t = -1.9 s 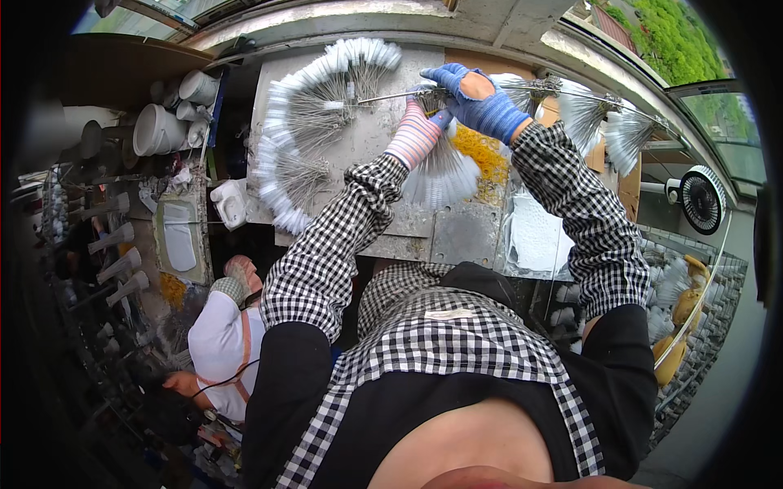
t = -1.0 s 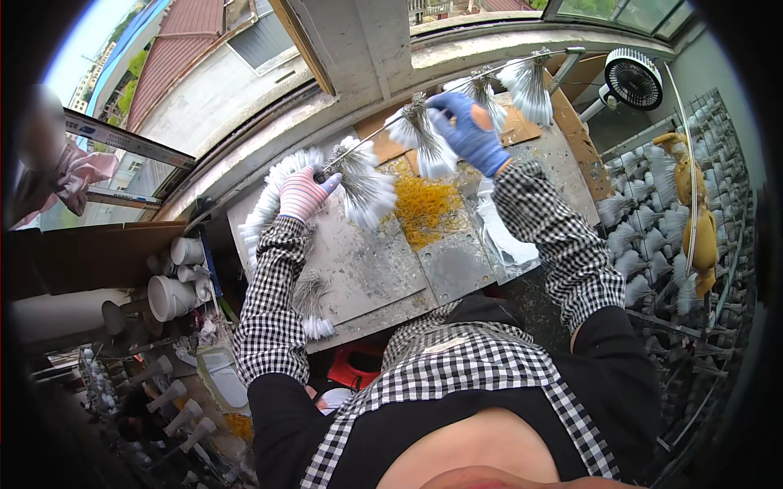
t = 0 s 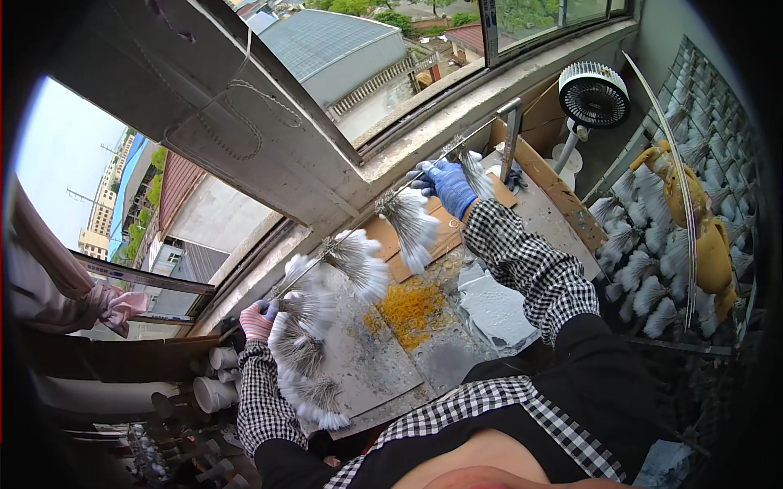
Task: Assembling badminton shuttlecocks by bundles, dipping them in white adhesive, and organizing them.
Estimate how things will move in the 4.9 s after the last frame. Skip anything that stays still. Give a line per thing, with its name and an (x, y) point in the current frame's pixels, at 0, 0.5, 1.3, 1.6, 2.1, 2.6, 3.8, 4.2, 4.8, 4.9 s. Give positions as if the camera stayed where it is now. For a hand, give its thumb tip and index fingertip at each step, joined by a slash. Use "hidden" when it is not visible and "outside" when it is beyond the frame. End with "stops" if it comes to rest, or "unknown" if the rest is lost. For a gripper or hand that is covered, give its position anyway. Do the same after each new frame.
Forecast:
metal rod strung with white brush bundles: (385, 214) (433, 271) (634, 414) (639, 451) outside outside hidden hidden hidden hidden
left hand: (278, 301)/(269, 308) (272, 296)/(258, 303) (596, 290)/(589, 271) (665, 336)/(672, 331) (695, 419)/(698, 420) unknown
right hand: (425, 163)/(415, 168) (530, 233)/(518, 228) (642, 465)/(647, 457) outside outside outside unknown

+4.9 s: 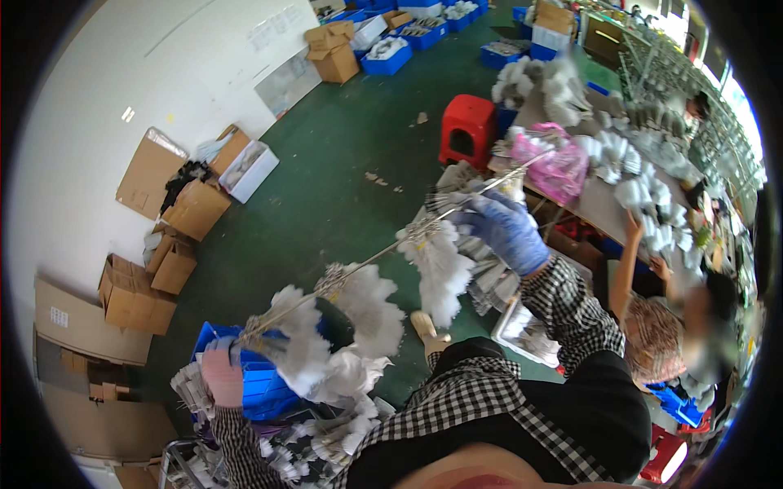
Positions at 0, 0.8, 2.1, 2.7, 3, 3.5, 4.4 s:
metal rod strung with white brush bundles: (391, 257) (356, 119) (420, 11) outside outside outside outside
left hand: (235, 352)/(230, 347) (237, 160)/(235, 156) (362, 11)/(362, 9) outside outside outside outside
right hand: (485, 201)/(471, 192) (455, 99)/(449, 95) (485, 19)/(483, 19) outside/(500, 1) outside outside outside

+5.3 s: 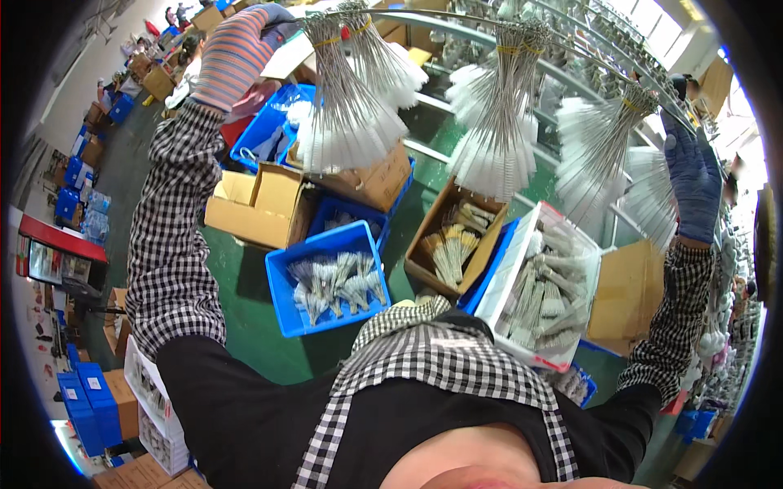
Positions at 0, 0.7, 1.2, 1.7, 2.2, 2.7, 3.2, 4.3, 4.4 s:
metal rod strung with white brush bundles: (520, 49) outside outside outside outside outside outside stops
left hand: (283, 28)/(285, 15) outside outside (349, 1)/outside (314, 41)/(311, 34) (312, 48)/(314, 39) (310, 55)/(313, 45) (317, 64)/(320, 47) (315, 65)/(317, 49)

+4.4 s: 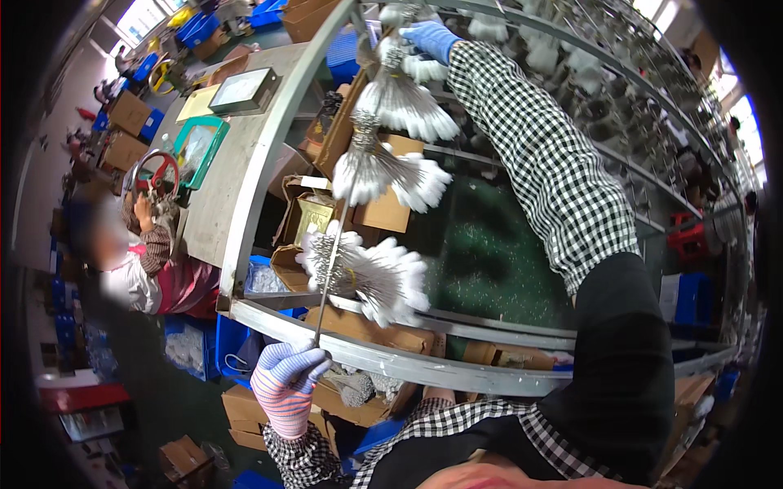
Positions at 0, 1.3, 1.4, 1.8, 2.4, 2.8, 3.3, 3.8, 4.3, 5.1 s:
metal rod strung with white brush bundles: (365, 144) (563, 386) (563, 386) (563, 386) hidden hidden hidden hidden hidden hidden
open cardboard box of yellowish brushes: (508, 355) (508, 355) (508, 355) (508, 355) (508, 355) (511, 364) (498, 367) (478, 413) (469, 430) (490, 463)
left hand: (325, 364)/(318, 349) (459, 477)/(463, 474) (455, 479)/(459, 475) (454, 480)/(455, 475) (446, 487)/(445, 481) outside outside outside (427, 461)/(415, 452) (444, 472)/(444, 460)
right hand: (399, 36)/(400, 39) (562, 475)/(561, 468) (557, 473)/(556, 466) (541, 479)/(540, 472) (509, 454)/(520, 436) (492, 421)/(496, 413) (485, 417)/(486, 415) (471, 461)/(473, 462) (463, 477)/(464, 477) (552, 461)/(552, 460)

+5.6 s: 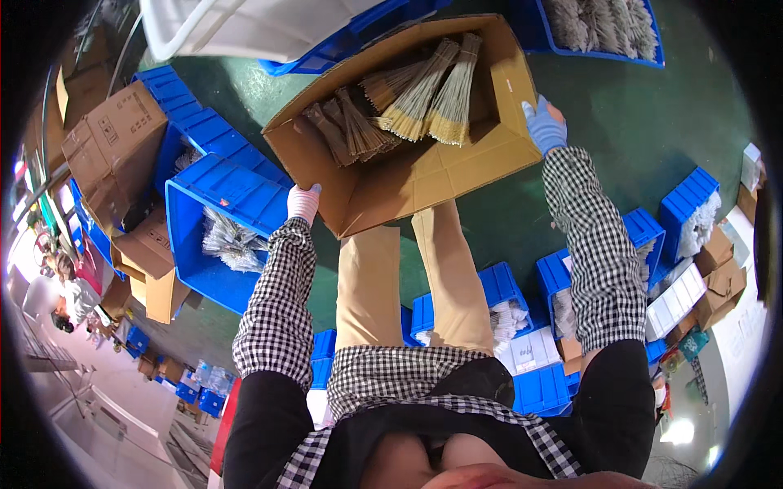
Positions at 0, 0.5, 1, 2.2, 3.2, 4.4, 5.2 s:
open cardboard box of yellowish brushes: (406, 122) (401, 102) (411, 75) (401, 106) hidden hidden hidden
left hand: (321, 184)/(318, 176) (315, 171)/(312, 163) (316, 172)/(309, 167) (481, 133)/(472, 131) (637, 41)/(627, 35) unknown
right hand: (521, 105)/(535, 92) (523, 48)/(532, 36) (520, 83)/(539, 60) (584, 243)/(581, 234) (697, 155)/(693, 156) unknown

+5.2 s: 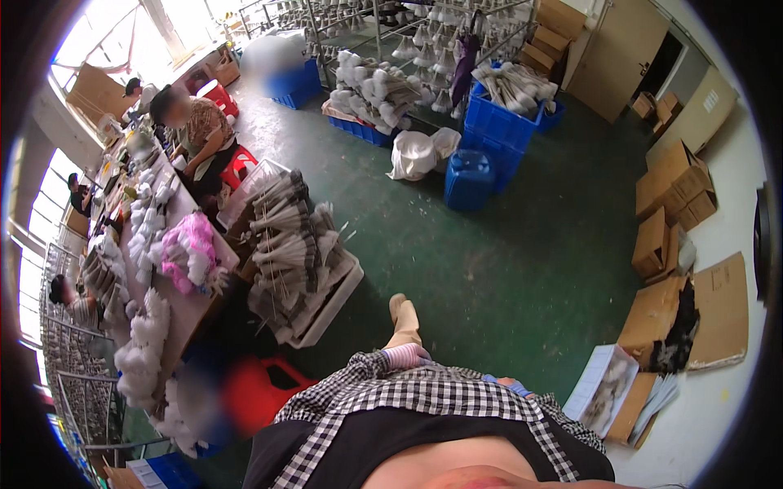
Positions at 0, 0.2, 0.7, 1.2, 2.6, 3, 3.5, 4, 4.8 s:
bundle of white wire-handled brushes: hidden hidden hidden hidden (256, 40) (256, 40) (257, 39) (260, 33) (279, 19)
left hand: (426, 367)/(429, 364) (419, 328)/(423, 328) (370, 201)/(373, 205) (299, 170)/(302, 173) (224, 96)/(227, 98) (239, 77)/(241, 78) (251, 65)/(254, 66) (261, 61)/(264, 63) (282, 43)/(283, 48)
right hand: (486, 376)/(491, 375) (481, 342)/(480, 329) (453, 212)/(447, 210) (351, 133)/(351, 135) (263, 64)/(268, 64) (275, 71)/(284, 64) (273, 69)/(281, 68) (275, 64)/(282, 62) (276, 53)/(283, 53)

